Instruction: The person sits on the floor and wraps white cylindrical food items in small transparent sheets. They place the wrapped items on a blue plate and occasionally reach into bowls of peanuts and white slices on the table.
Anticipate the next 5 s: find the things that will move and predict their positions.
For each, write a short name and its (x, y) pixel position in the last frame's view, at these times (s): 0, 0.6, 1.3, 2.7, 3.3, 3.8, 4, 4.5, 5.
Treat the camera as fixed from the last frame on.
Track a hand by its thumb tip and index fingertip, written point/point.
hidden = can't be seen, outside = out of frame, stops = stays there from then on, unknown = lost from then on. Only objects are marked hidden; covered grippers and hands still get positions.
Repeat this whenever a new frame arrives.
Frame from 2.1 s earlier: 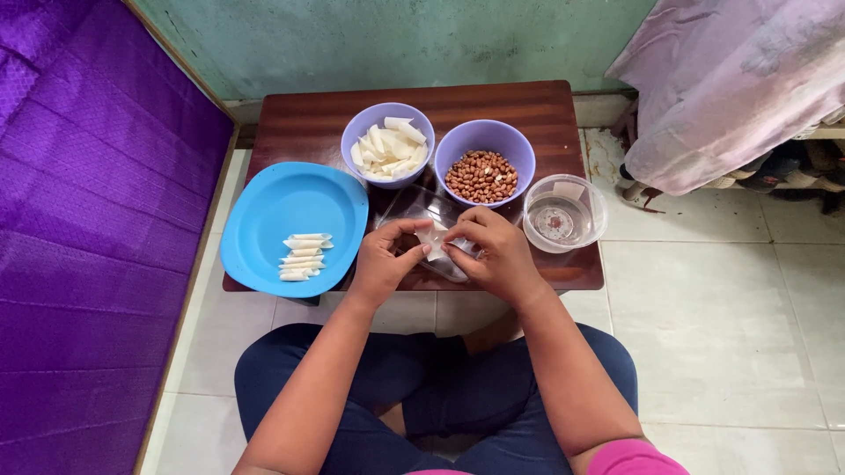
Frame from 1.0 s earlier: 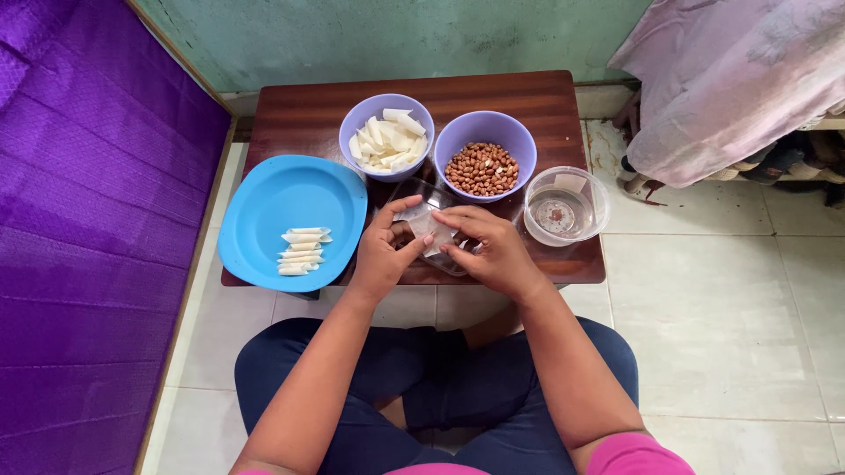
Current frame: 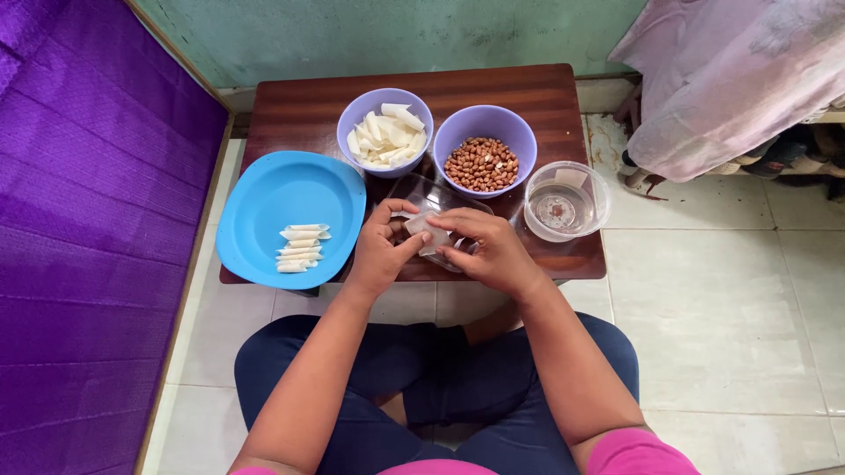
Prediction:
left hand: (427, 238)/(415, 213) (428, 238)/(420, 207) (430, 236)/(425, 208) (435, 242)/(429, 211) (439, 243)/(432, 205) (442, 244)/(435, 205) (445, 246)/(438, 206) (440, 245)/(432, 216) (424, 230)/(401, 203)

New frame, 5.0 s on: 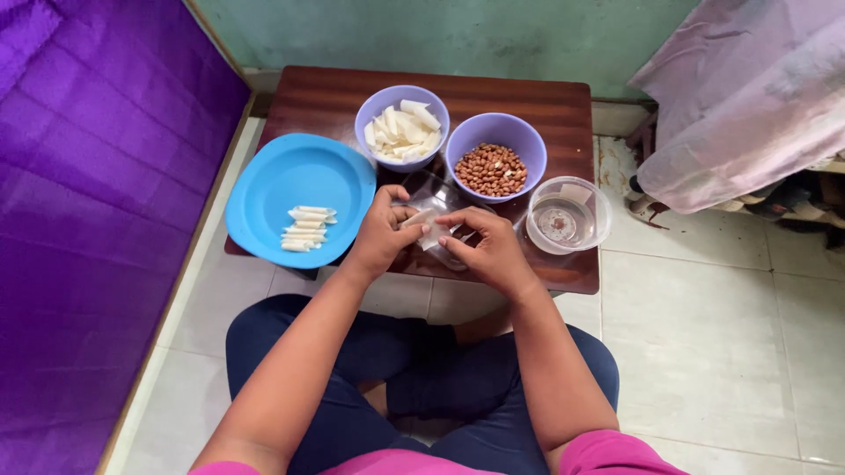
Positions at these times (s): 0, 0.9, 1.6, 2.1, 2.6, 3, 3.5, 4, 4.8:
small translucent white wrapper sheet: (428, 226) (438, 233) (442, 227) (445, 236) (446, 235) (445, 224) stops
left hand: (425, 228)/(407, 199) (431, 236)/(422, 185) (422, 226)/(414, 208) (434, 230)/(439, 231) (433, 238)/(436, 222) (438, 238)/(435, 205) (438, 242)/(435, 203) (434, 245)/(434, 205) (441, 242)/(439, 200)
right hand: (441, 243)/(439, 225) (450, 246)/(438, 226) (457, 239)/(452, 215) (454, 241)/(450, 220) (455, 242)/(451, 229) (456, 240)/(450, 219) (458, 240)/(455, 202) stops

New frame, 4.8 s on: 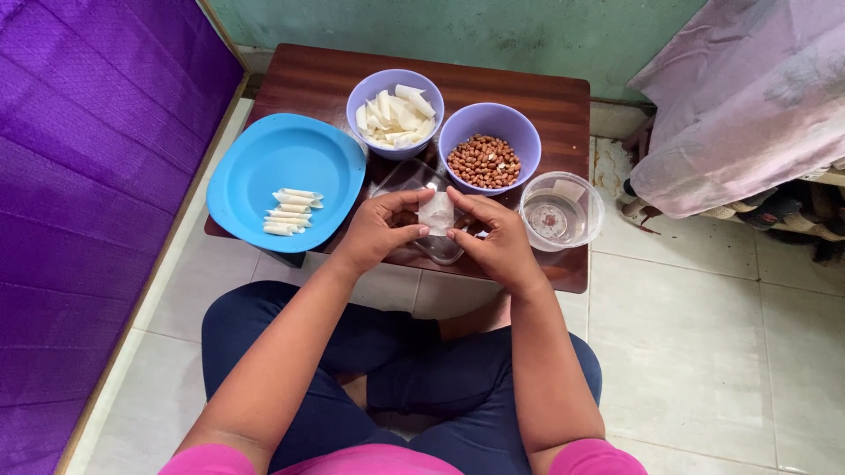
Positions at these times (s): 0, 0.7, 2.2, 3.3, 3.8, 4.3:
left hand: (430, 233)/(431, 190) (429, 231)/(431, 193) (425, 225)/(420, 205) (432, 235)/(431, 207) (431, 234)/(429, 201) (430, 234)/(426, 207)
right hand: (447, 236)/(448, 189) (446, 238)/(445, 194) (442, 238)/(440, 205) (445, 223)/(440, 207) (437, 235)/(437, 218) (439, 235)/(438, 217)

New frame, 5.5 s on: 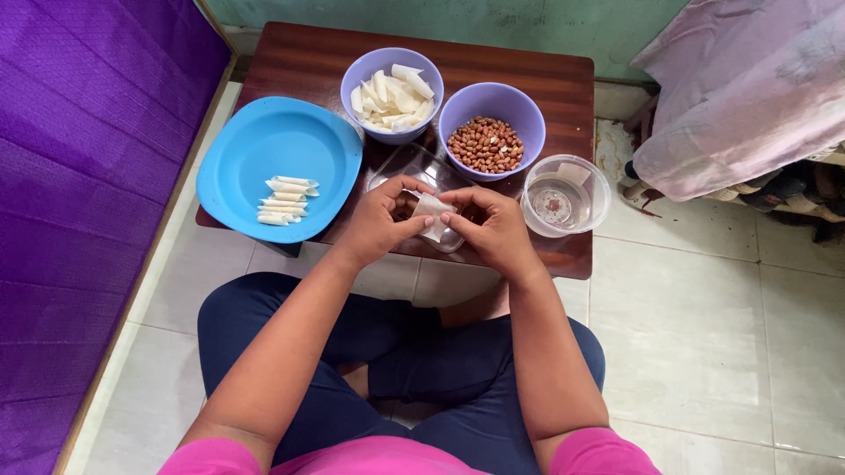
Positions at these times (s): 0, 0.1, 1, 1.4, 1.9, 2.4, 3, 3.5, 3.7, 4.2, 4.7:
small translucent white wrapper sheet: (432, 215) (432, 215) (444, 210) (440, 201) (442, 199) (443, 199) (447, 198) (443, 207) (441, 210) (443, 213) (448, 212)
left hand: (433, 222)/(430, 191) (432, 223)/(431, 191) (434, 227)/(434, 185) (430, 217)/(422, 185) (431, 217)/(427, 206) (433, 225)/(431, 199) (434, 226)/(432, 201) (431, 216)/(426, 184) (422, 213)/(427, 187) (436, 218)/(437, 201) (440, 224)/(445, 215)
right hand: (442, 225)/(441, 206) (442, 222)/(441, 203) (460, 200)/(457, 192) (451, 209)/(452, 198) (448, 222)/(449, 195) (453, 224)/(452, 185) (454, 226)/(452, 188) (450, 231)/(447, 195) (451, 236)/(447, 208) (451, 229)/(446, 204) (468, 249)/(462, 223)

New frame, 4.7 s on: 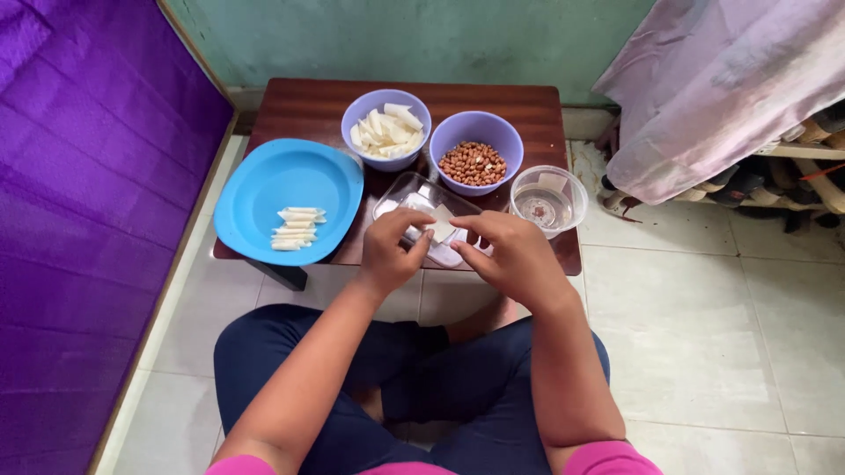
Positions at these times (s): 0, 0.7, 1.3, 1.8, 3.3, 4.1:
left hand: (433, 232)/(436, 222) (452, 172)/(464, 163) (450, 166)/(455, 166) (449, 170)/(455, 170) (431, 228)/(431, 211) (427, 232)/(435, 217)
right hand: (460, 247)/(452, 224) (482, 169)/(473, 158) (474, 167)/(469, 153) (478, 165)/(460, 138) (449, 217)/(442, 213) (445, 222)/(439, 214)

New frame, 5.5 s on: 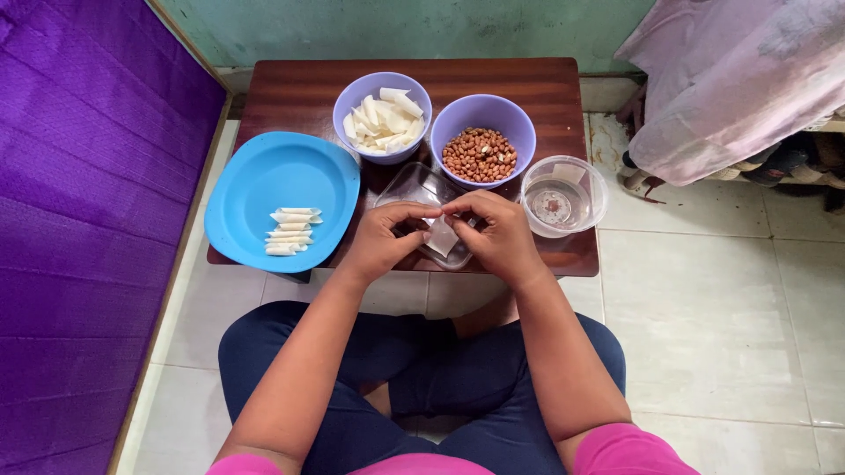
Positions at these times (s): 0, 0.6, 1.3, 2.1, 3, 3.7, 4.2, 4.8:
left hand: (430, 239)/(438, 214) (422, 235)/(434, 225) (423, 237)/(431, 229) (419, 237)/(427, 233) (421, 238)/(426, 233) (424, 234)/(422, 224) (427, 228)/(419, 217) (429, 230)/(421, 215)

